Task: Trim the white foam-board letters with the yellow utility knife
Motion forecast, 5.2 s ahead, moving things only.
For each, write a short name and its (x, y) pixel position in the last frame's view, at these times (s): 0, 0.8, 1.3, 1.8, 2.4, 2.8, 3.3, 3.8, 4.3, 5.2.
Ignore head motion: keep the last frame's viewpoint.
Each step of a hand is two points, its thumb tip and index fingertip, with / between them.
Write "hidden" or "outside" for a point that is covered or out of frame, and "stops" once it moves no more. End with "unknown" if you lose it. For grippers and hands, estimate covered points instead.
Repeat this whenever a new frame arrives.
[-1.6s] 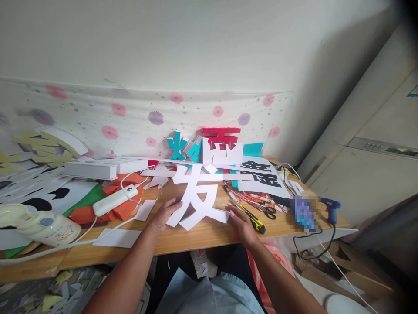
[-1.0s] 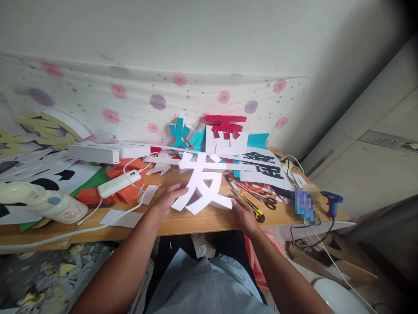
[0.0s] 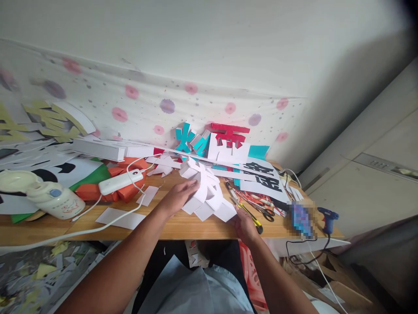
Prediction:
white foam-board character 发: (206, 188) (201, 179) (201, 192) (206, 197) (208, 198) (208, 198) (207, 197) (200, 198) (198, 199) (195, 199)
left hand: (200, 185)/(202, 183) (193, 209)/(195, 191) (199, 208)/(196, 201) (207, 214)/(201, 205) (209, 214)/(202, 205) (209, 214)/(203, 207) (206, 215)/(200, 205) (198, 213)/(193, 204) (189, 212)/(189, 203) (185, 209)/(187, 202)
right hand: (236, 205)/(228, 205) (256, 211)/(255, 195) (246, 200)/(246, 188) (217, 215)/(216, 192) (218, 213)/(213, 194) (217, 214)/(213, 197) (217, 215)/(215, 199) (230, 212)/(233, 194) (232, 225)/(228, 212) (240, 216)/(229, 211)

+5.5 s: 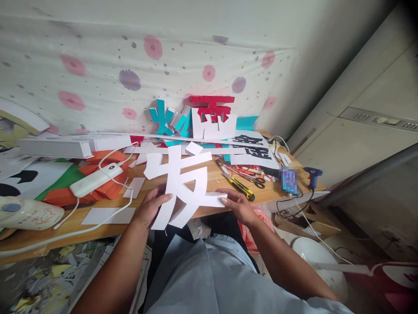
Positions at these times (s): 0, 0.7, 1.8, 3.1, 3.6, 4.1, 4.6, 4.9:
white foam-board character 发: (184, 183) (190, 173) (191, 167) (188, 170) (189, 170) (188, 171) (188, 175) (190, 180)
left hand: (173, 194)/(176, 186) (181, 193)/(180, 176) (171, 172)/(175, 177) (172, 189)/(169, 181) (171, 188)/(169, 181) (170, 190)/(170, 181) (173, 191)/(177, 185) (174, 195)/(178, 189)
right hand: (222, 201)/(218, 192) (222, 195)/(217, 185) (218, 193)/(214, 181) (217, 195)/(215, 180) (216, 196)/(215, 181) (216, 193)/(216, 180) (219, 189)/(219, 178) (220, 190)/(220, 180)

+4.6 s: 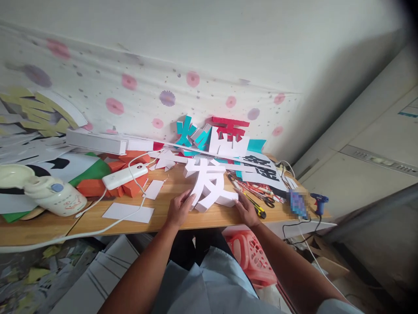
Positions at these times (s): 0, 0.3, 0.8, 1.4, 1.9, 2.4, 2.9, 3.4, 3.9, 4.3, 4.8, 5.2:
white foam-board character 发: (207, 182) (208, 187) (208, 195) (205, 199) (205, 200) (206, 197) (205, 197) (205, 195) (205, 195) (204, 198) (203, 195) (201, 195)
yellow and black utility knife: (253, 204) (253, 204) (252, 201) (257, 199) (233, 207) (227, 206) (227, 206) (230, 207) (231, 207) (240, 192) (222, 196) (215, 199)
left hand: (195, 195)/(196, 190) (195, 199)/(196, 195) (195, 215)/(191, 202) (186, 217)/(183, 205) (184, 216)/(181, 204) (190, 219)/(192, 207) (202, 220)/(205, 213) (202, 219)/(206, 213) (203, 221)/(205, 214) (191, 211)/(191, 204) stops
right hand: (235, 199)/(234, 190) (236, 201)/(235, 192) (252, 207)/(251, 200) (256, 203)/(256, 201) (236, 207)/(235, 214) (232, 206)/(233, 216) (232, 204)/(231, 215) (232, 206)/(235, 220) (240, 218)/(226, 196) (230, 194)/(230, 191) (206, 194)/(210, 194) (203, 198)/(204, 197)

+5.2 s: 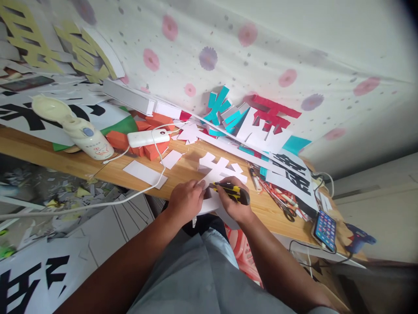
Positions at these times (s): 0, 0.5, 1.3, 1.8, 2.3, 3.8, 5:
yellow and black utility knife: (232, 191) (234, 191) (233, 197) (231, 199) (229, 200) (229, 203) (232, 200)

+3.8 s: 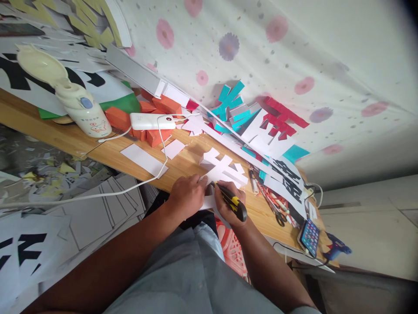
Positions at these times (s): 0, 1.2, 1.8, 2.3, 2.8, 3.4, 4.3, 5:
yellow and black utility knife: (233, 202) (236, 200) (238, 199) (235, 198) (235, 197) (237, 196) (237, 196) (238, 193)

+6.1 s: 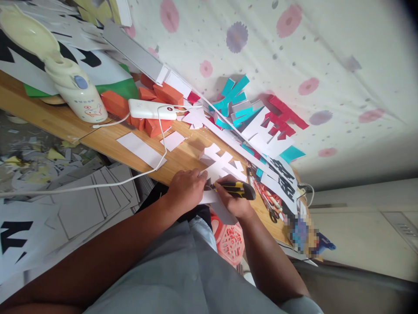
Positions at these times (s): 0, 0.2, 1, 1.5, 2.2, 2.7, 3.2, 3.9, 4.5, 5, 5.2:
right hand: (217, 184)/(217, 186) (218, 183)/(219, 185) (218, 180)/(219, 181) (219, 179)/(221, 181) (217, 182)/(219, 184) (217, 182)/(219, 184) (221, 182)/(222, 183) (218, 192)/(214, 186) (216, 196)/(211, 191) stops

